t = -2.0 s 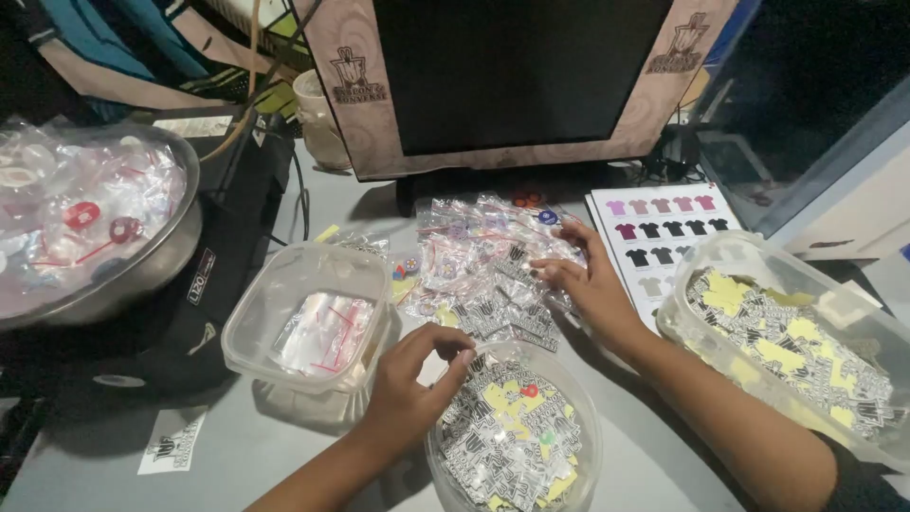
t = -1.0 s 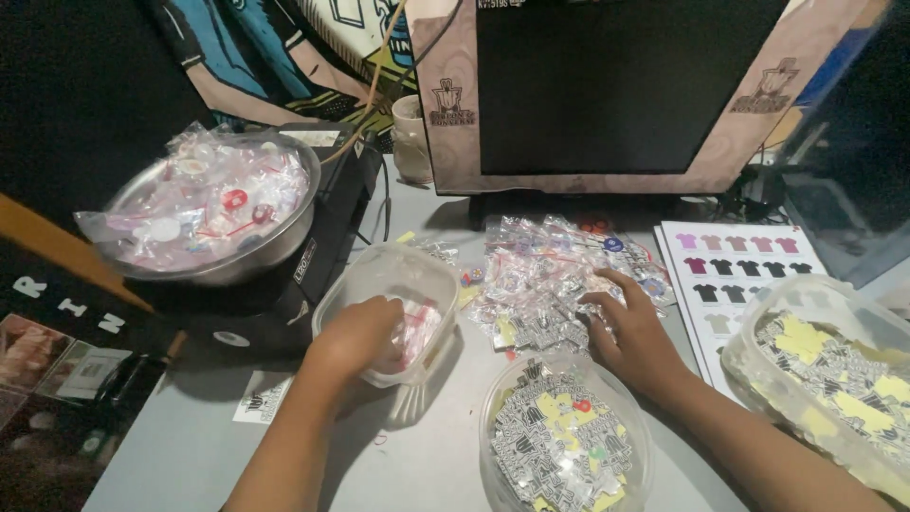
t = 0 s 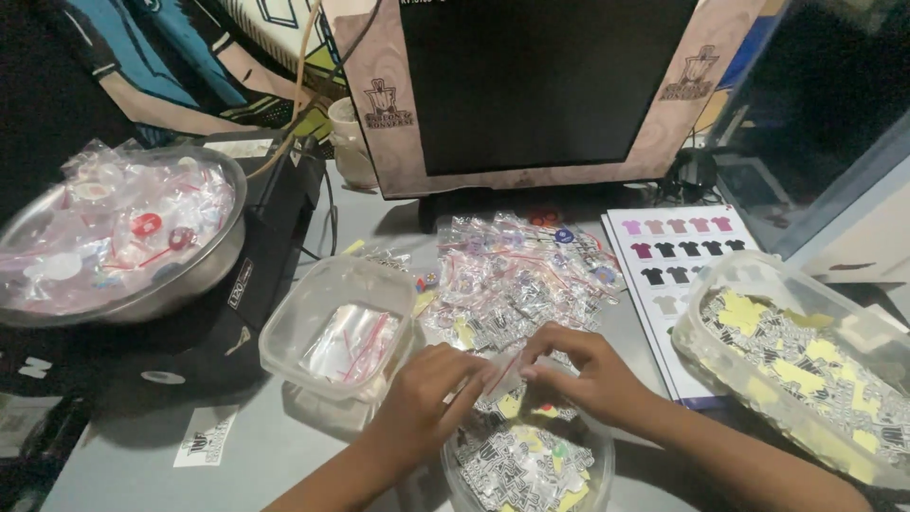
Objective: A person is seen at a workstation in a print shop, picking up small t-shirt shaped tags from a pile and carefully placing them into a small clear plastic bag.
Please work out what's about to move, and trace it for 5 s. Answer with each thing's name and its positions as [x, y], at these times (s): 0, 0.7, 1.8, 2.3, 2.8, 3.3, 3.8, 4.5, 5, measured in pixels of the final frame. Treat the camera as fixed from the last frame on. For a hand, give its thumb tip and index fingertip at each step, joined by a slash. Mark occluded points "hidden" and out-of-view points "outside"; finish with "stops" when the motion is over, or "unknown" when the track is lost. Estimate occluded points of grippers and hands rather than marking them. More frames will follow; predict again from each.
small clear zip bag with red seal line: [502, 373] [500, 368] [509, 367] [550, 321] [519, 373] [517, 379] [513, 375] [511, 383] [507, 366]
left hand: [490, 380]/[490, 376] [477, 374]/[478, 365] [478, 363]/[463, 394] [386, 312]/[346, 336] [528, 403]/[516, 353] [525, 402]/[499, 359] [518, 408]/[494, 360] [506, 392]/[516, 380] [485, 360]/[487, 368]
right hand: [524, 370]/[522, 372] [526, 361]/[528, 364] [533, 355]/[533, 363] [574, 310]/[560, 324] [524, 377]/[526, 382] [538, 367]/[532, 371] [539, 376]/[524, 372] [523, 388]/[516, 387] [534, 354]/[524, 366]

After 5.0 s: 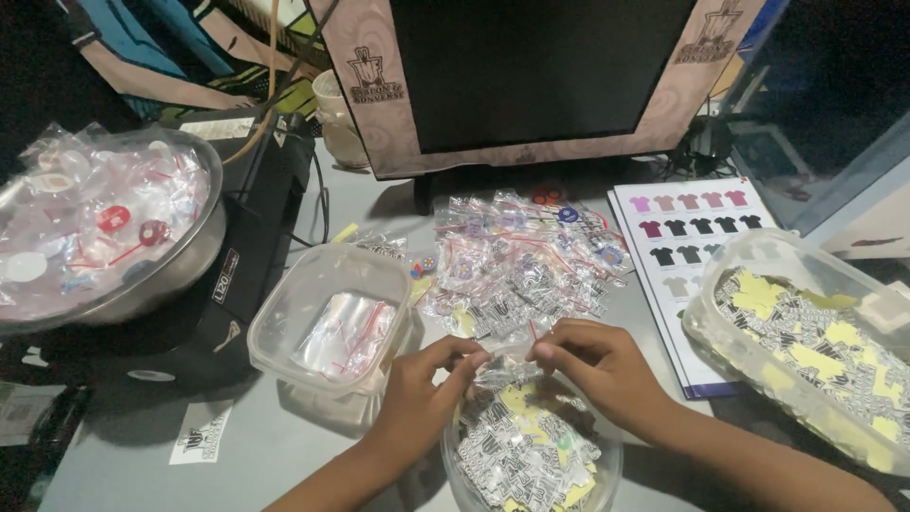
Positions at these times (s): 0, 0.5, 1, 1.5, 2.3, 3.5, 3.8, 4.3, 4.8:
small clear zip bag with red seal line: [508, 363] [511, 357] [501, 382] [501, 370] [486, 364] [485, 366] [489, 369] [499, 372] [502, 381]
black-and-white printed t-shirt shaped tag: hidden hidden hidden hidden hidden [519, 352] [514, 356] [516, 370] [519, 380]
left hand: [484, 357]/[487, 364] [515, 401]/[483, 314] [519, 396]/[499, 362] [511, 393]/[498, 345] [506, 382]/[489, 336] [506, 383]/[487, 335] [511, 383]/[488, 338] [515, 390]/[503, 344] [515, 395]/[508, 350]
right hand: [536, 349]/[526, 360] [539, 357]/[519, 371] [526, 381]/[502, 389] [520, 400]/[524, 381] [517, 404]/[506, 385] [533, 369]/[531, 338] [533, 381]/[524, 341] [531, 363]/[522, 355] [527, 367]/[520, 360]

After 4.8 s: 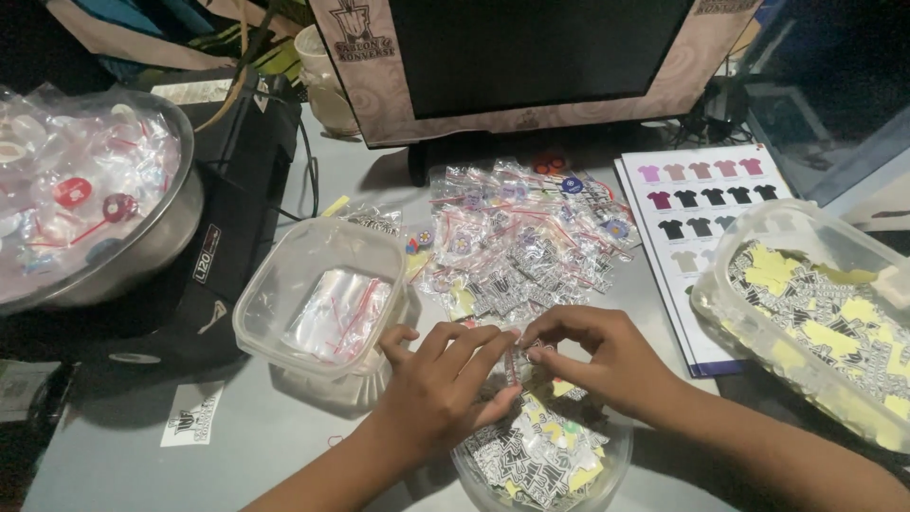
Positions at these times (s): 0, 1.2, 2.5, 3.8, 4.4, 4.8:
small clear zip bag with red seal line: [503, 367] [514, 378] [488, 357] stops
black-and-white printed t-shirt shaped tag: [522, 366] hidden [508, 354] [512, 344] [521, 343] [528, 343]
left hand: [517, 380]/[510, 335] [535, 405]/[531, 354] [510, 379]/[495, 322] [512, 371]/[497, 325] [506, 369]/[487, 320] [508, 372]/[495, 325]
right hand: [530, 352]/[523, 345] [519, 370]/[518, 370] [528, 350]/[509, 343] [526, 352]/[528, 343] [546, 364]/[538, 349] [545, 340]/[538, 329]

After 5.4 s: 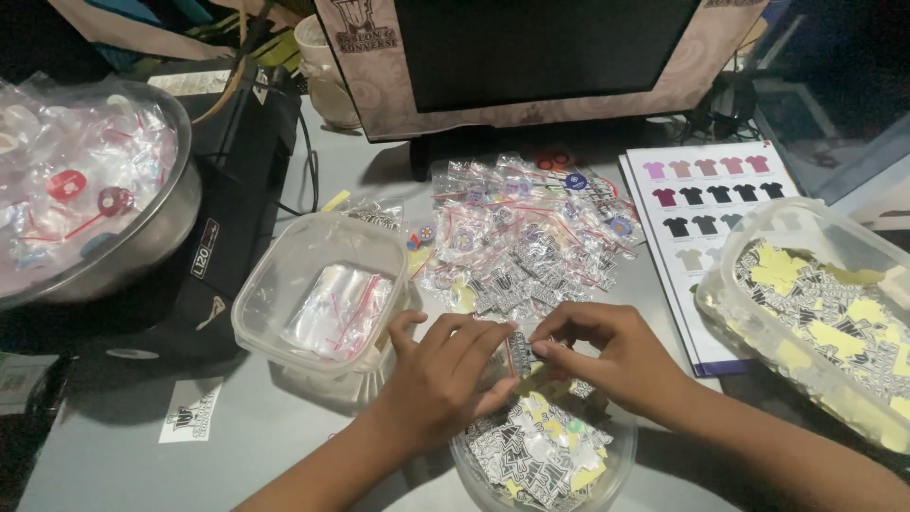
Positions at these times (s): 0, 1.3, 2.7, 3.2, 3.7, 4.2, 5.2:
small clear zip bag with red seal line: [503, 358] [479, 346] [501, 352] [503, 351] [506, 352] [511, 355] [515, 354]
black-and-white printed t-shirt shaped tag: [523, 353] [526, 357] [531, 329] [538, 329] [530, 349] [523, 353] [516, 358]
left hand: [512, 373]/[508, 330] [502, 361]/[483, 311] [521, 386]/[512, 328] stops
right hand: [533, 349]/[535, 346] [539, 364]/[551, 359] [543, 331]/[540, 307] [547, 328]/[547, 313] [536, 348]/[531, 338] [524, 353]/[534, 356] [513, 349]/[518, 341]

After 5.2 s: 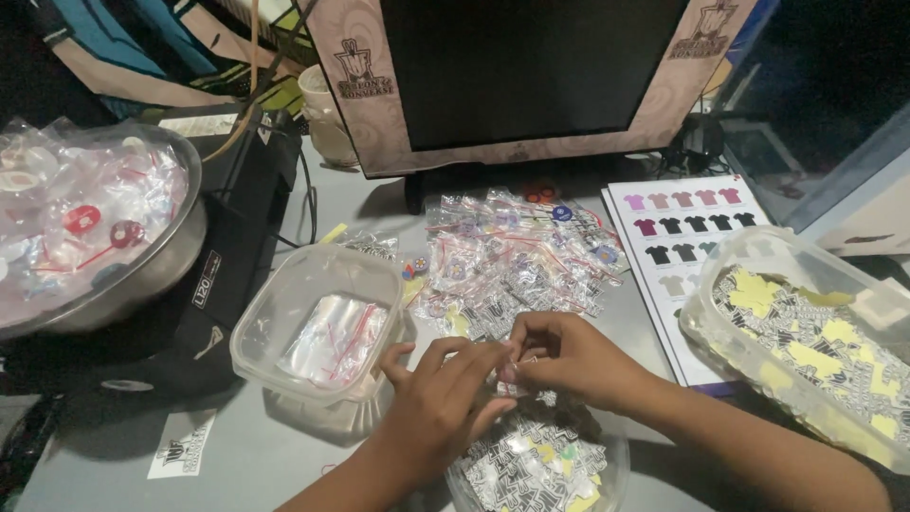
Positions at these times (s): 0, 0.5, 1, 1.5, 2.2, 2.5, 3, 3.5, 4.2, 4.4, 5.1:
small clear zip bag with red seal line: [505, 378] [496, 374] [491, 374] [489, 369] [491, 371] [492, 376] [495, 367] [501, 369] [502, 380] [484, 366] [475, 367]
black-and-white printed t-shirt shaped tag: [506, 383] [494, 377] [488, 376] [484, 371] [482, 372] [483, 375] [487, 369] [493, 370] [491, 384] [472, 373] [458, 372]
left hand: [511, 401]/[508, 350] [492, 384]/[495, 355] [484, 371]/[483, 368] [489, 376]/[487, 354] [497, 385]/[490, 357] [490, 380]/[487, 362] [499, 385]/[496, 348] [472, 364]/[483, 342] [518, 407]/[501, 353] [502, 391]/[484, 336] [497, 386]/[480, 331]
right hand: [503, 374]/[508, 366] [500, 375]/[520, 374] [504, 379]/[503, 380] [508, 370]/[516, 373] [506, 379]/[528, 377] [510, 371]/[508, 374] [507, 378]/[534, 376] [524, 360]/[513, 358] [510, 380]/[518, 371] [514, 381]/[508, 387] [520, 409]/[517, 403]

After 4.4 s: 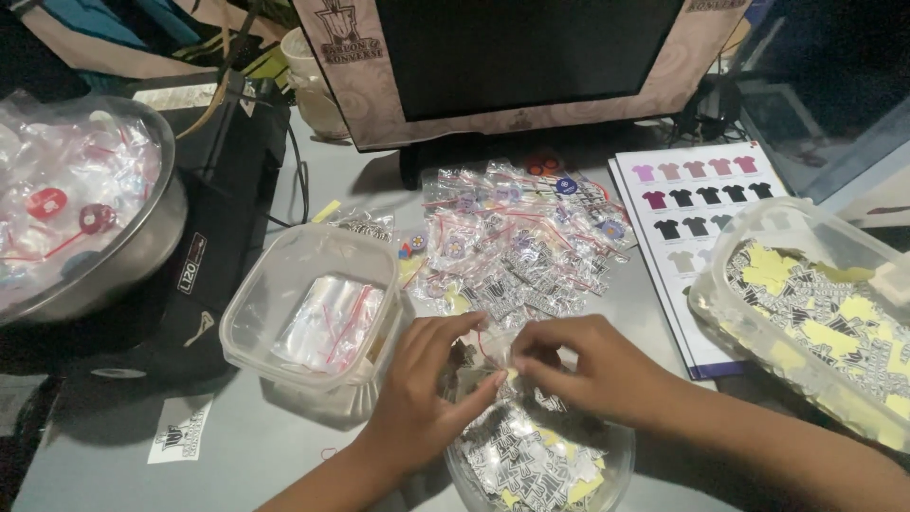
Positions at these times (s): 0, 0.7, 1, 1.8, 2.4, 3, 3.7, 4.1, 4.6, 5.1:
small clear zip bag with red seal line: [483, 354] [474, 354] [477, 351] [485, 361] [514, 370] [509, 369] [504, 377] [489, 357] [494, 362] [492, 352]
black-and-white printed t-shirt shaped tag: hidden [527, 406] [545, 355] [513, 335] [522, 355] [513, 366] [501, 364] [493, 362] [497, 362] [495, 351]
left hand: [502, 379]/[483, 322] [498, 374]/[479, 317] [497, 374]/[478, 314] [508, 383]/[490, 329] [515, 378]/[516, 345] [504, 391]/[507, 347] [512, 403]/[526, 356] [478, 353]/[469, 298] [497, 372]/[494, 347] [491, 364]/[485, 340]
right hand: [516, 368]/[509, 374] [522, 398]/[519, 391] [529, 363]/[533, 355] [518, 361]/[524, 310] [527, 374]/[505, 345] [512, 369]/[513, 357] [517, 374]/[504, 353] [510, 358]/[516, 356] [512, 362]/[522, 362] [509, 354]/[518, 360]

